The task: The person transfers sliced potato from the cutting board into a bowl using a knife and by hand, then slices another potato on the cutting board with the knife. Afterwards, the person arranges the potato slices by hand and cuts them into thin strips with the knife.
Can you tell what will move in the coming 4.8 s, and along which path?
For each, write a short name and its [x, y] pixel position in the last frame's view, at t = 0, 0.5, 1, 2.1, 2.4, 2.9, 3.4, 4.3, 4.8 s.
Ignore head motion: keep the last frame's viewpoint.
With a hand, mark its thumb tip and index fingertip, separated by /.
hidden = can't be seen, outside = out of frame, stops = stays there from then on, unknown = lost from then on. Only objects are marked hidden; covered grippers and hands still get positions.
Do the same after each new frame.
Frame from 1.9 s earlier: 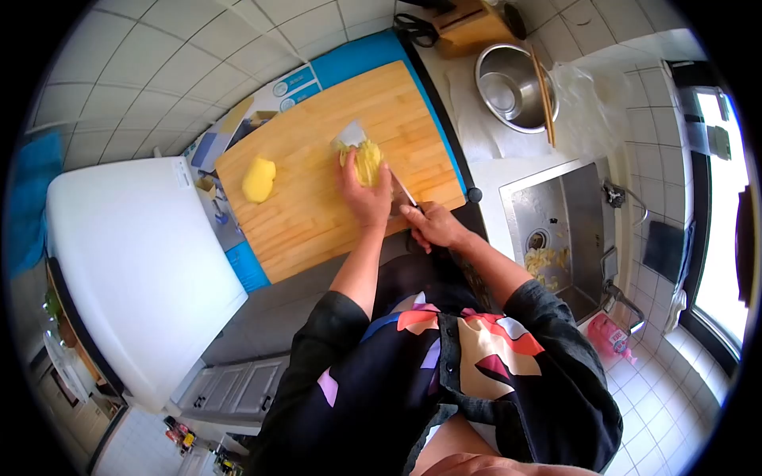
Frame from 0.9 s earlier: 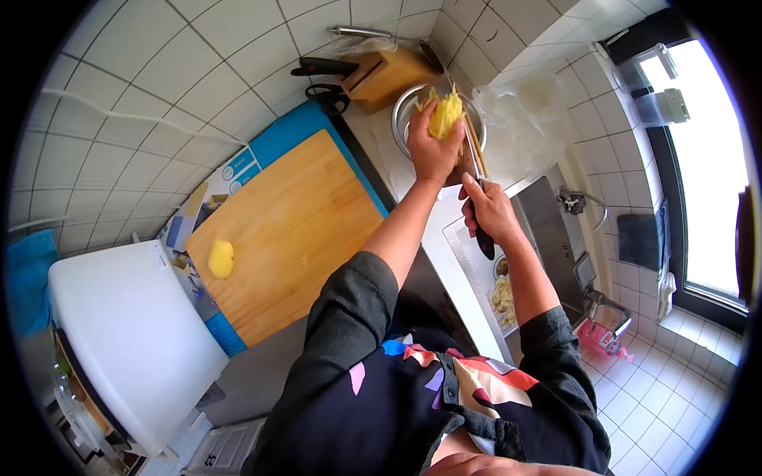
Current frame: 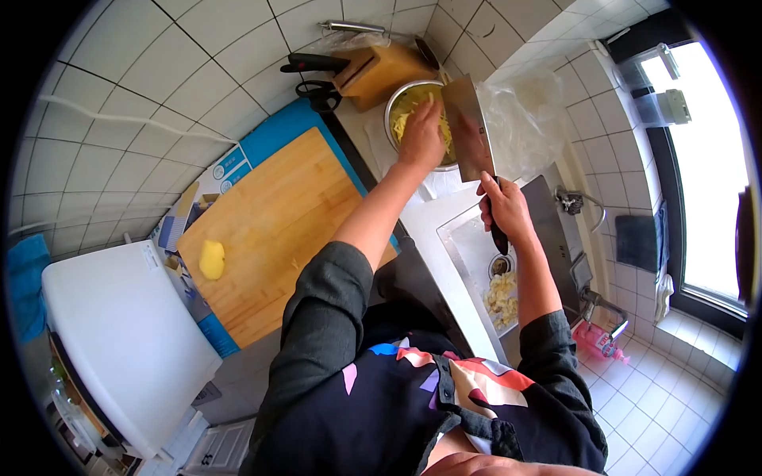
cleaver with black handle: [473, 139] [482, 126] [472, 147] [306, 261] [331, 240] [490, 164] [300, 273] [321, 240] [334, 276]
peeled yellow potato: [212, 259] [212, 259] [212, 259] [212, 259] [212, 259] [212, 259] [210, 257] [240, 267] [336, 239]
left hand: [437, 126]/[439, 100] [429, 145]/[440, 123] [403, 162]/[406, 148] [297, 266]/[268, 252] [326, 244]/[302, 222] [399, 167]/[383, 134] [213, 264]/[196, 251] [243, 283]/[234, 245] [338, 266]/[329, 224]
right hand: [483, 175]/[483, 197] [490, 169]/[488, 189] [484, 196]/[480, 213] [333, 297]/[342, 306] [352, 291]/[359, 303] [488, 213]/[483, 224] [341, 305]/[344, 290] [347, 294]/[360, 287] [392, 314]/[395, 298]

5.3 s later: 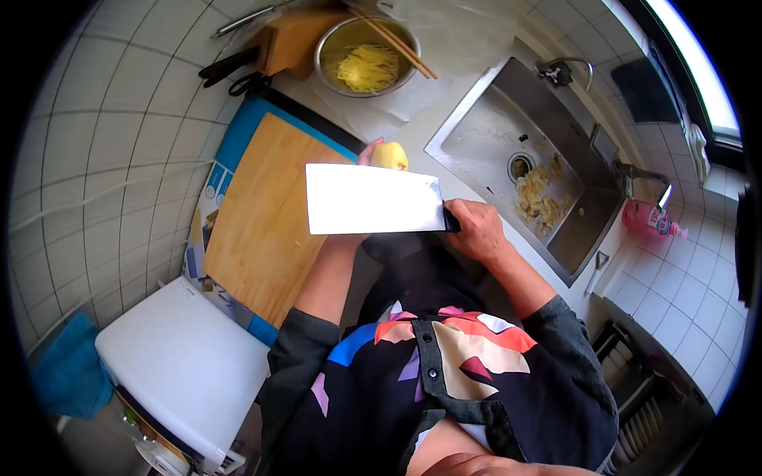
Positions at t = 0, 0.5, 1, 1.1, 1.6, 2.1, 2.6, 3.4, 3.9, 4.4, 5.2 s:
cleaver with black handle: [381, 200] [429, 180] [521, 134] [544, 128] [530, 164] [525, 174] [557, 171] [295, 245] [292, 240] [293, 226] [286, 231]
peeled yellow potato: [389, 159] [452, 141] [471, 147] [473, 146] [507, 126] [543, 98] [512, 134] [248, 289] [255, 270] [277, 236] [275, 236]
left hand: [387, 176]/[384, 144] [442, 147]/[447, 129] [484, 175]/[473, 125] [486, 171]/[476, 125] [515, 146]/[517, 110] [552, 112]/[551, 91] [516, 132]/[519, 120] [232, 299]/[242, 267] [241, 278]/[246, 257] [288, 234]/[255, 233] [281, 228]/[268, 245]
right hand: [447, 227]/[450, 210] [487, 214]/[492, 200] [534, 189]/[543, 181] [543, 183]/[549, 185] [566, 202]/[565, 198] [570, 208]/[569, 205] [556, 210]/[561, 215] [333, 273]/[346, 263] [326, 269]/[337, 261] [325, 256]/[338, 243] [318, 246]/[343, 252]

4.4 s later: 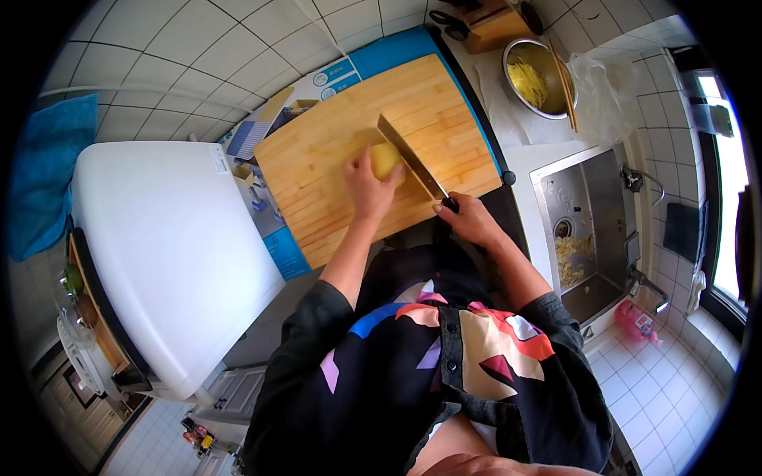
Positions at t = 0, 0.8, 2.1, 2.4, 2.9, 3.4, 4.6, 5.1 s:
cleaver with black handle: [414, 163] [413, 163] [397, 151] [400, 153] [404, 154] [400, 154] [406, 163] [396, 158]
left hand: [398, 167]/[363, 145] [398, 158]/[369, 164] stops
right hand: [436, 208]/[444, 204] [448, 195]/[451, 213] [431, 178]/[440, 198] [436, 181]/[445, 203] [444, 184]/[452, 207] [437, 183]/[446, 204] [444, 190]/[456, 212] [430, 184]/[441, 200]

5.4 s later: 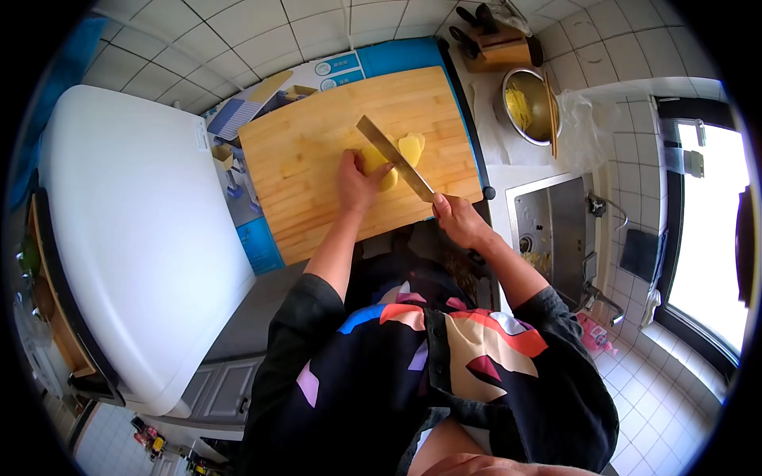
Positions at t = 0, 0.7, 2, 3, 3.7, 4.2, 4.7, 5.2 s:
right hand: [435, 195]/[441, 214] [427, 192]/[431, 208] [422, 193]/[428, 210] [439, 201]/[443, 219] [422, 192]/[426, 205] [427, 197]/[431, 211] [439, 199]/[443, 220] [421, 193]/[430, 211]

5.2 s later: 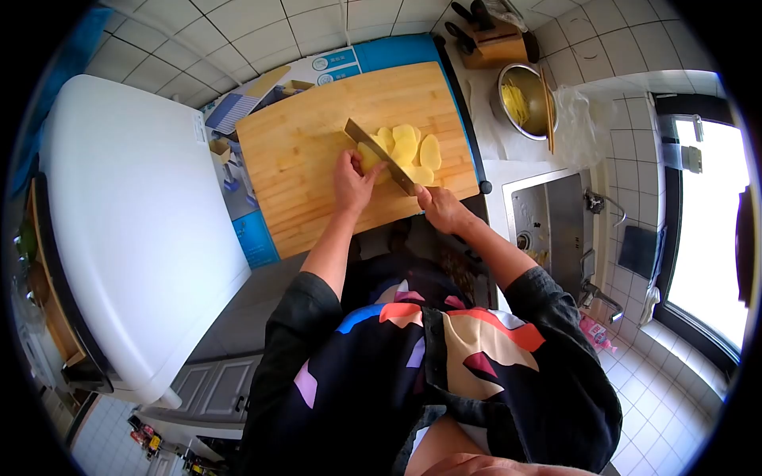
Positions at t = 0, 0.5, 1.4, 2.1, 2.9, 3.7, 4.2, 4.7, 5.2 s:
right hand: [416, 185]/[426, 203] [425, 189]/[430, 205] [415, 188]/[422, 204] [429, 192]/[436, 212] [422, 190]/[428, 206] [417, 188]/[423, 204] [412, 189]/[416, 199] [412, 189]/[415, 199] [427, 197]/[433, 212]

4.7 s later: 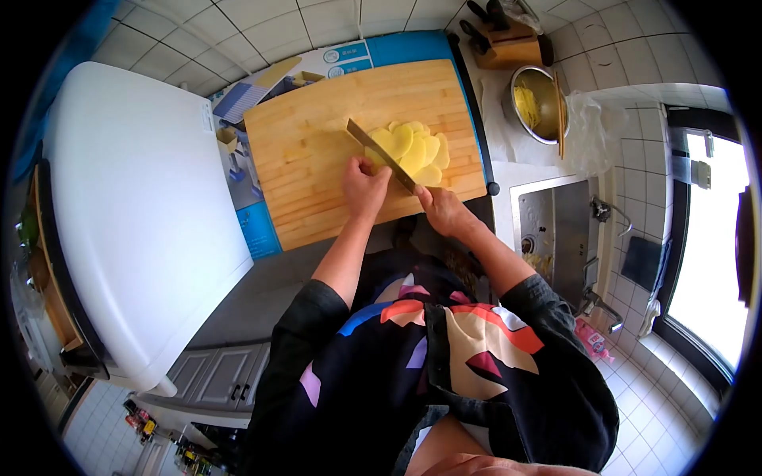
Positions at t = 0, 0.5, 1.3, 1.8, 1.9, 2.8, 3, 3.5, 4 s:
right hand: [418, 187]/[422, 197] [434, 196]/[438, 211] [416, 186]/[418, 195] [432, 193]/[435, 210] [431, 194]/[435, 211] [424, 188]/[435, 211] [429, 192]/[440, 215] [421, 190]/[423, 204] [408, 186]/[409, 191]

